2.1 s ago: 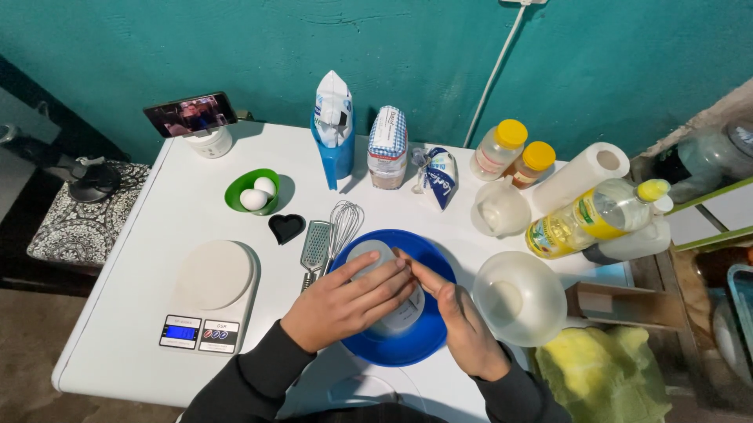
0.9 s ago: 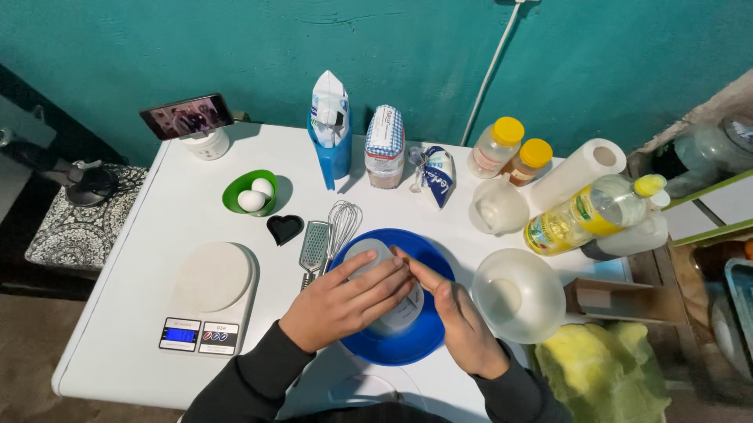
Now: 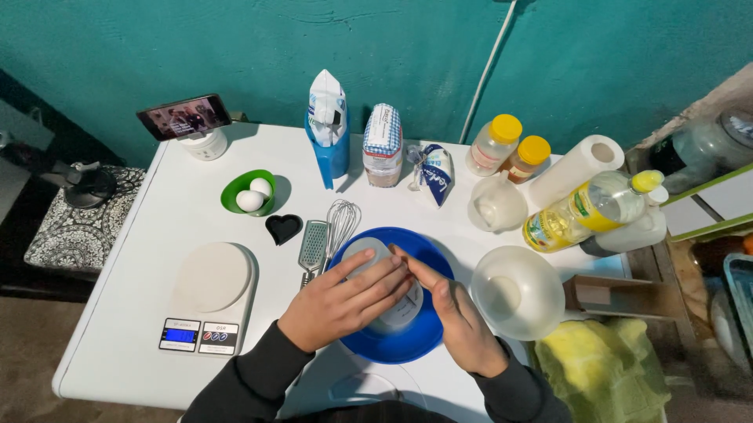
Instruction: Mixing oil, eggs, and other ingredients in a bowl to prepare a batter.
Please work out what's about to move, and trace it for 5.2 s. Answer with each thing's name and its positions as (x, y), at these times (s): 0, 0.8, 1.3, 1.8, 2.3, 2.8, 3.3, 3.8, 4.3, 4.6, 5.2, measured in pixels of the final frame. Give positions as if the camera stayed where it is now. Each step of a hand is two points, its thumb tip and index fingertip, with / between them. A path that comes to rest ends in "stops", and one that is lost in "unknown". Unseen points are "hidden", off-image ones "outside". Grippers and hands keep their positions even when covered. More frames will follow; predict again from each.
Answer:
translucent measuring cup: (381, 280) (383, 280) (383, 280) (383, 280) (383, 279) (383, 279) (385, 281) (388, 285) (387, 291) (384, 287) (336, 256)
left hand: (379, 294)/(410, 276) (380, 293)/(411, 275) (381, 292)/(412, 275) (380, 292)/(412, 275) (379, 291)/(412, 275) (380, 291)/(411, 275) (382, 291)/(413, 275) (386, 300)/(417, 281) (387, 297)/(416, 276) (383, 299)/(410, 273) (349, 288)/(324, 249)

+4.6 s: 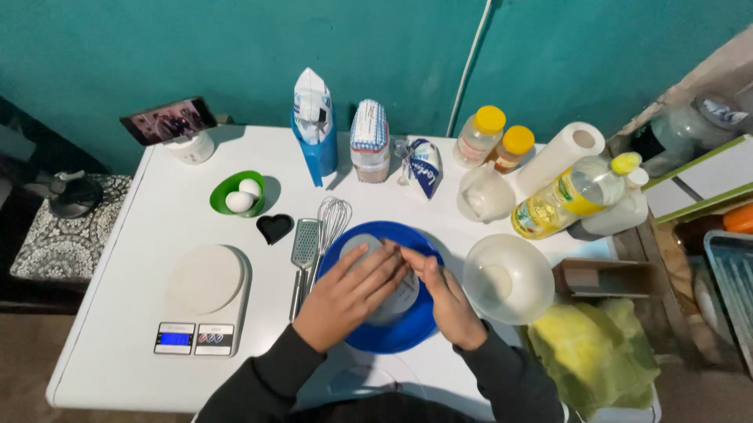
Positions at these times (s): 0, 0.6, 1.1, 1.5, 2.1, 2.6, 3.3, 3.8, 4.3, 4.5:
translucent measuring cup: (379, 278) (331, 251) (323, 252) (321, 257) (209, 199) (263, 136) (253, 147) stops
metal whisk: (324, 244) (324, 244) (324, 244) (324, 244) (324, 244) (324, 244) (324, 244) (321, 206) (282, 184) (322, 224)
metal hand grater: (301, 264) (301, 264) (301, 264) (301, 264) (301, 264) (301, 264) (301, 264) (301, 264) (308, 247) (300, 265)
left hand: (378, 290)/(404, 263) (344, 282)/(318, 244) (339, 282)/(325, 246) (342, 286)/(323, 242) (243, 217)/(201, 194) (274, 157)/(246, 128) (239, 155)/(207, 124) (328, 256)/(312, 244) (322, 262)/(313, 249) (358, 279)/(350, 261)
right hand: (432, 258)/(397, 250) (485, 259)/(435, 243) (475, 276)/(438, 257) (425, 299)/(427, 269) (430, 296)/(429, 278) (436, 286)/(437, 270) (445, 281)/(447, 260) (431, 291)/(428, 272) (383, 288)/(379, 254) (381, 286)/(375, 241)

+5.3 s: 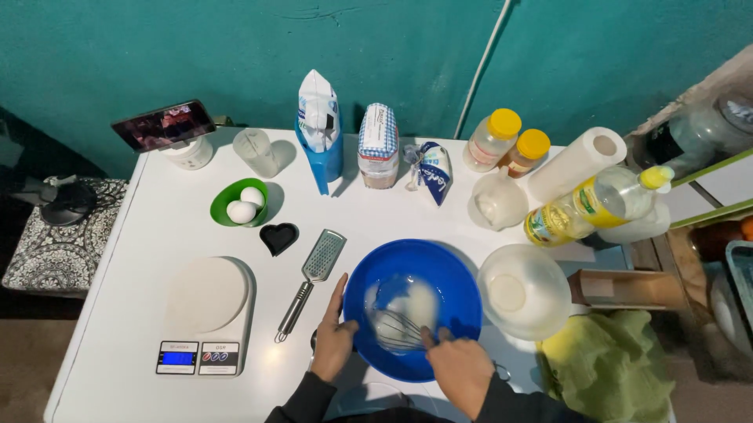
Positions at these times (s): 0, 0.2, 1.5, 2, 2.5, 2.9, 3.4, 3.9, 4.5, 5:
metal whisk: (421, 337) (444, 328) (407, 304) (430, 310) (408, 299) (402, 296) (430, 310) (402, 274) (422, 306) (423, 309)
blue mixing bowl: (412, 310) (409, 306) (406, 305) (403, 302) (398, 291) (400, 292) (401, 293) (410, 301) (406, 292) (403, 302)
left hand: (355, 328)/(345, 275) (350, 330)/(343, 277) (351, 337)/(334, 283) (350, 337)/(330, 282) (349, 331)/(332, 276) (348, 328)/(331, 274) (346, 323)/(331, 270) (349, 324)/(342, 268) (350, 326)/(337, 269) (345, 331)/(336, 273)
right hand: (435, 352)/(431, 327) (459, 342)/(452, 319) (429, 322)/(418, 293) (432, 323)/(424, 298) (421, 320)/(421, 312) (418, 318)/(414, 295) (431, 317)/(428, 292) (419, 284)/(405, 265) (428, 312)/(428, 303) (429, 313)/(425, 293)

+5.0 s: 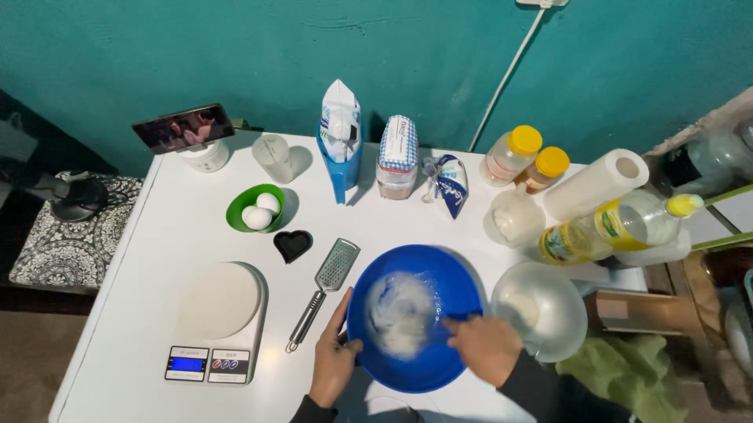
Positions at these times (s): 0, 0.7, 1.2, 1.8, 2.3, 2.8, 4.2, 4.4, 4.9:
metal whisk: (442, 330) (456, 304) (440, 346) (409, 318) (437, 298) (415, 315) (439, 299) (415, 296) (444, 284)
blue mixing bowl: (415, 318) (425, 315) (411, 319) (409, 304) (399, 302) (403, 282) stops
left hand: (358, 347)/(350, 287) (363, 343)/(358, 285) (354, 340)/(350, 282) (354, 329)/(345, 277) (350, 326)/(338, 278) (355, 308)/(338, 263) (346, 310)/(335, 261) (348, 312)/(339, 259) (349, 313)/(343, 259)
right hand: (443, 332)/(439, 310) (443, 335)/(445, 310) (441, 341)/(444, 328) (427, 328)/(425, 312) (428, 313)/(431, 318) (430, 312)/(430, 307) (437, 301)/(441, 297) (432, 308)/(430, 300) (442, 296)/(445, 296)

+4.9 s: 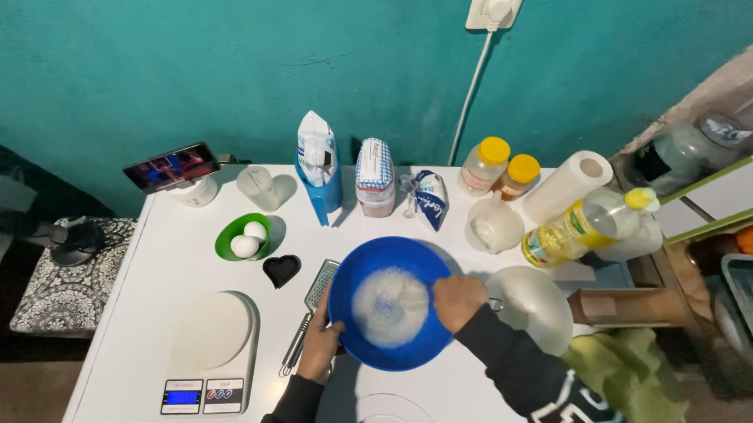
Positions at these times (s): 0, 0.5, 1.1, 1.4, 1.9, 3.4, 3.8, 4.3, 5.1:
metal whisk: (433, 296) (416, 332) (421, 331) (424, 330) (410, 303) (409, 324) (428, 312) (433, 300) (429, 284)
blue mixing bowl: (393, 303) (396, 303) (395, 303) (394, 303) (393, 295) (396, 300) (392, 302) (402, 295) (421, 295)
left hand: (342, 332)/(334, 280) (341, 330)/(333, 278) (341, 327)/(331, 276) (341, 327)/(332, 275) (340, 328)/(331, 273) (342, 329)/(333, 276) (339, 331)/(332, 277) (350, 324)/(338, 273) (365, 326)/(352, 280)
right hand: (432, 308)/(435, 309) (423, 322)/(427, 320) (425, 326)/(427, 316) (426, 321)/(434, 320) (422, 314)/(426, 315) (421, 317)/(424, 319) (424, 312)/(430, 318) (439, 303)/(439, 309) (439, 310)/(442, 315)

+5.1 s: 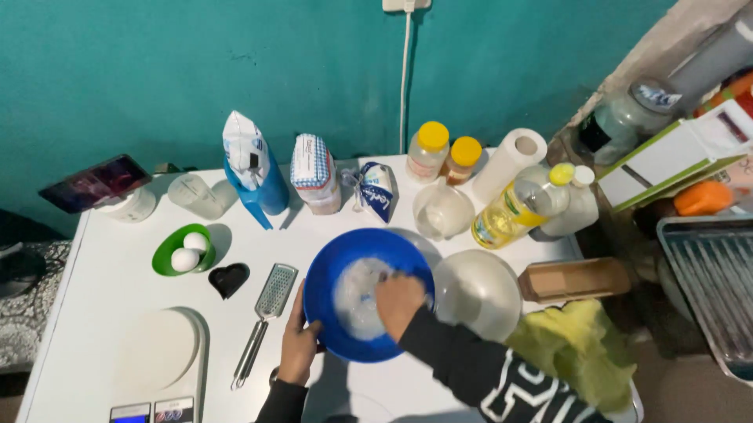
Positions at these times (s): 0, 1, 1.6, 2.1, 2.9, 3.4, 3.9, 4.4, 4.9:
metal whisk: (388, 282) (394, 322) (400, 291) (392, 289) stops
white egg: (185, 260) (185, 260) (185, 260) (188, 253) (375, 364) (486, 367) (551, 378) (531, 401) hidden
yellow cloth: (576, 352) (576, 352) (576, 352) (576, 352) (576, 352) (576, 352) (565, 372) (521, 370) (512, 379)
left hand: (318, 330)/(303, 284) (314, 331)/(302, 282) (286, 298)/(278, 279) (199, 253)/(187, 244) (353, 347)/(375, 345) (402, 385)/(419, 394) (396, 390)/(407, 392) (408, 388)/(418, 388) (392, 396)/(400, 398)
right hand: (392, 308)/(396, 313) (393, 320)/(401, 318) (399, 296)/(388, 280) (377, 319)/(364, 288) (385, 390)/(372, 353) (492, 381)/(475, 346) (555, 374)/(557, 356) (542, 399)/(532, 372) (716, 392)/(749, 403)

